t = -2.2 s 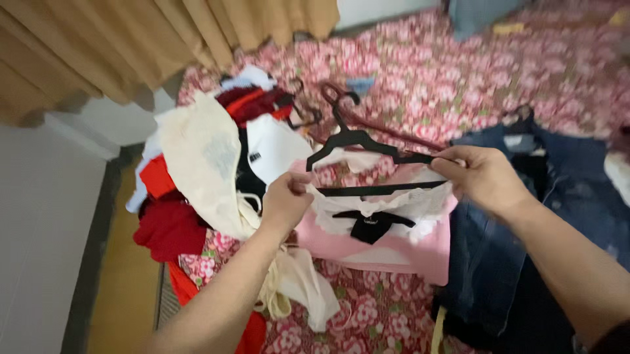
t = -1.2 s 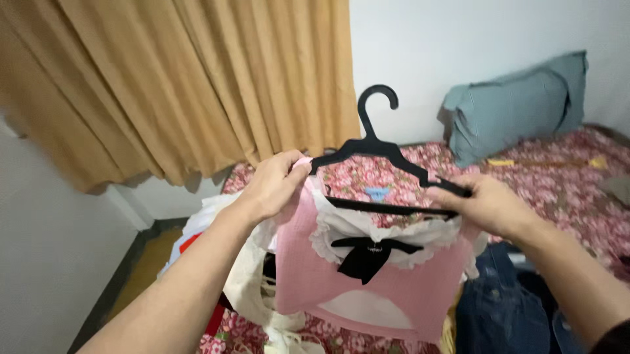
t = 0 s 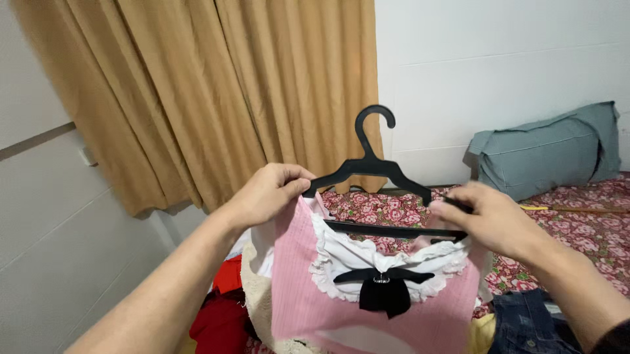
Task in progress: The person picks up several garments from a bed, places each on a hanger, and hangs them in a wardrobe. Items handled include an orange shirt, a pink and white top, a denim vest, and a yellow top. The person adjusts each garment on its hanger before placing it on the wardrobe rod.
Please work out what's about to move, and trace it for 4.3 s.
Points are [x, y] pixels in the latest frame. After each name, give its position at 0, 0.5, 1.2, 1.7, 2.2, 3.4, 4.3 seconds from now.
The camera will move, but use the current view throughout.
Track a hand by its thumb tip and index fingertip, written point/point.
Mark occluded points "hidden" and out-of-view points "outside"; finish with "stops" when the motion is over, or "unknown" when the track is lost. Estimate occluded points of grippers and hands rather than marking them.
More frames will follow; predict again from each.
pink and white top with black bow: [376, 290] [302, 287] [278, 285] [300, 283] [271, 271] [300, 253] [278, 268]
black plastic hanger: [374, 185] [405, 213] [418, 214] [375, 197] [376, 190] [373, 138] [283, 142]
left hand: [309, 185]/[315, 187] [277, 176]/[290, 167] [282, 201]/[283, 198] [291, 207]/[294, 212] [272, 173]/[266, 173] [310, 141]/[294, 138] [226, 163]/[222, 158]
right hand: [428, 205]/[438, 208] [415, 200]/[418, 216] [415, 185]/[406, 168] [410, 189]/[393, 165] [395, 185]/[402, 184] [356, 211]/[361, 214] [362, 272]/[373, 270]

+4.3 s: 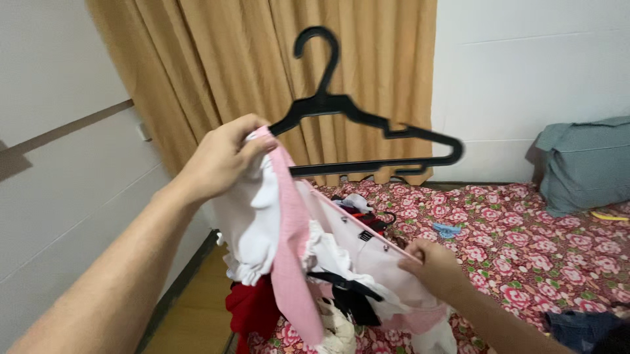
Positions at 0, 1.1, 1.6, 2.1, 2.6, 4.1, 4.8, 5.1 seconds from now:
pink and white top with black bow: [315, 251] [322, 235] [324, 231] [328, 232] [335, 221] [345, 224] [345, 239] [355, 247]
black plastic hanger: [330, 123] [279, 125] [301, 144] [315, 134] [313, 126] [324, 135] [346, 150] [348, 163]
left hand: [272, 142]/[268, 137] [231, 146]/[230, 145] [254, 161]/[250, 155] [271, 156]/[266, 150] [270, 155]/[269, 156] [277, 158]/[277, 156] [298, 167]/[295, 160] [301, 171]/[297, 162]
right hand: [400, 265]/[412, 264] [444, 183]/[424, 154] [415, 150]/[389, 115] [420, 104]/[423, 110] [459, 147]/[455, 168] [472, 171]/[465, 185] [430, 144]/[428, 151] [438, 104]/[440, 109]

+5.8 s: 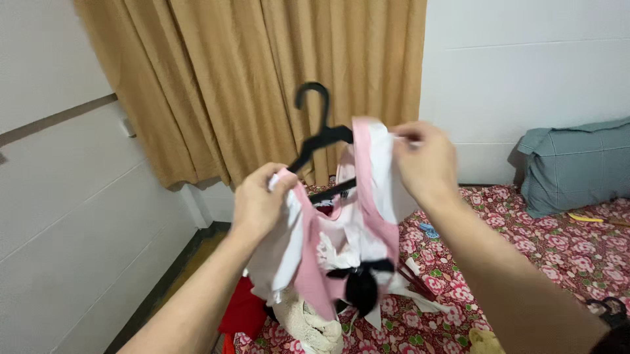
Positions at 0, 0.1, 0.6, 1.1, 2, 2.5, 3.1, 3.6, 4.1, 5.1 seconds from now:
pink and white top with black bow: [333, 231] [338, 240] [357, 262] [371, 261] [336, 255] [339, 247] [340, 227] [348, 248] [343, 262] [322, 268]
black plastic hanger: [325, 149] [334, 158] [353, 169] [380, 151] [351, 138] [349, 131] [346, 113] [349, 133] [337, 148] [318, 119]
left hand: [294, 173]/[290, 167] [294, 180]/[291, 176] [309, 187]/[304, 179] [276, 162]/[275, 161] [293, 142]/[287, 146] [287, 140]/[283, 140] [317, 231]/[323, 222] [259, 148]/[251, 134] [264, 164]/[263, 175] [158, 299]/[163, 287]
right hand: [397, 139]/[399, 133] [428, 151]/[439, 143] [388, 163]/[389, 153] [402, 145]/[400, 153] [415, 161]/[413, 157] [399, 157]/[403, 165] [399, 139]/[404, 151] [403, 151]/[407, 163] [402, 155]/[399, 155] [404, 149]/[407, 150]

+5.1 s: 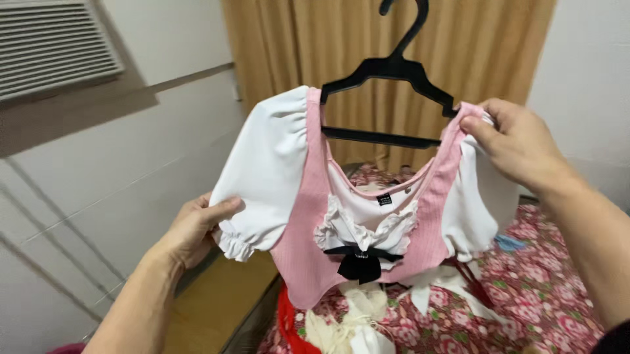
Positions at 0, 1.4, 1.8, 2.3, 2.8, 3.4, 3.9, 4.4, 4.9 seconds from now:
pink and white top with black bow: [364, 211] [151, 286] [112, 332] outside outside hidden hidden hidden hidden
black plastic hanger: [389, 84] [42, 152] outside hidden hidden hidden hidden hidden hidden
left hand: [238, 199]/[242, 196] outside outside unknown
right hand: [467, 121]/[472, 124] [200, 121]/[204, 128] [134, 149]/[138, 157] outside unknown

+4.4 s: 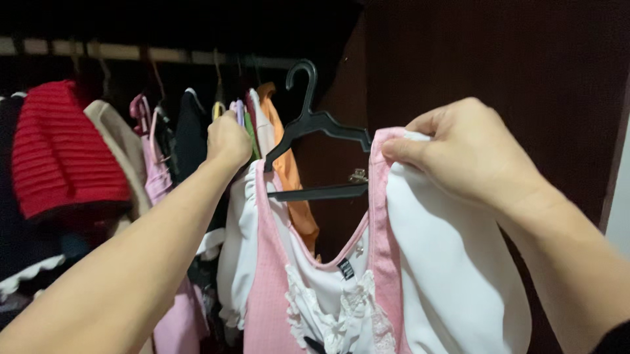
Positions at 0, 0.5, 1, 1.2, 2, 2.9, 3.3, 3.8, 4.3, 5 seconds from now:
pink and white top with black bow: [364, 270] [338, 245] [332, 230] [326, 228] [307, 234] [283, 175] [274, 152] [264, 153] [256, 159] [244, 154]
black plastic hanger: [315, 136] [304, 129] [304, 129] [298, 130] [283, 123] [257, 102] [248, 99] hidden hidden hidden
pale pink top with white ruffles: [233, 110] [230, 172] [243, 184] [242, 187] [282, 139] stops
lavender long-sleeved top: [239, 113] [241, 113] [268, 137] [271, 137] [307, 215] stops
left hand: [239, 116]/[238, 119] [251, 126]/[242, 124] [271, 116]/[259, 115] [273, 113]/[258, 107] [228, 135]/[194, 121] [272, 137]/[255, 121] [265, 130]/[247, 114] [264, 140]/[244, 123] [241, 159]/[242, 153] [231, 169]/[226, 160]
right hand: [387, 144]/[400, 143] [363, 141]/[381, 141] [354, 143]/[368, 140] [347, 143]/[362, 139] [331, 136]/[348, 133] [280, 105]/[290, 108] [265, 84]/[272, 86] [246, 94]/[263, 93] [255, 156]/[268, 160] [246, 180]/[243, 174]

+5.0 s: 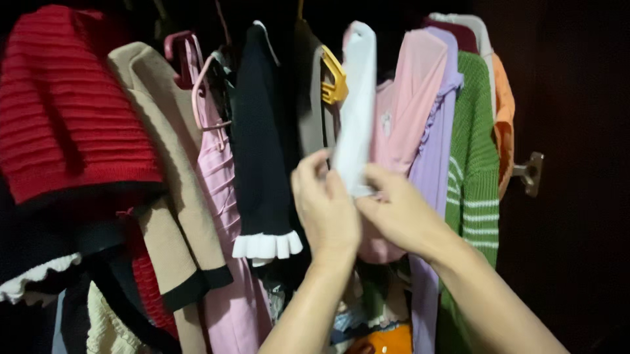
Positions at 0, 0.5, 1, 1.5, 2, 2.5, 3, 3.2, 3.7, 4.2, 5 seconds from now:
pink and white top with black bow: [356, 143] [388, 147] [341, 163] [379, 160] [374, 148] [374, 148] [374, 148] [374, 148] [374, 148] [374, 148] hidden
pale pink top with white ruffles: [408, 113] [460, 124] [479, 132] [539, 133] [487, 116] [442, 135] [407, 131] [407, 131] [407, 131] [407, 131] hidden
left hand: [333, 172]/[323, 154] [413, 181]/[389, 155] [363, 202]/[348, 180] [447, 206]/[419, 184] [455, 160]/[449, 136] [411, 177]/[414, 201] [379, 193]/[387, 194] [373, 184]/[386, 186] [406, 202]/[424, 225] [626, 226]/outside unknown
right hand: [359, 194]/[350, 180] [460, 161]/[486, 166] [574, 97]/[569, 97] outside/[616, 108] [505, 136]/[522, 127] [491, 145]/[471, 151] [451, 181]/[433, 185] [466, 190]/[443, 199] [505, 221]/[468, 229] outside unknown

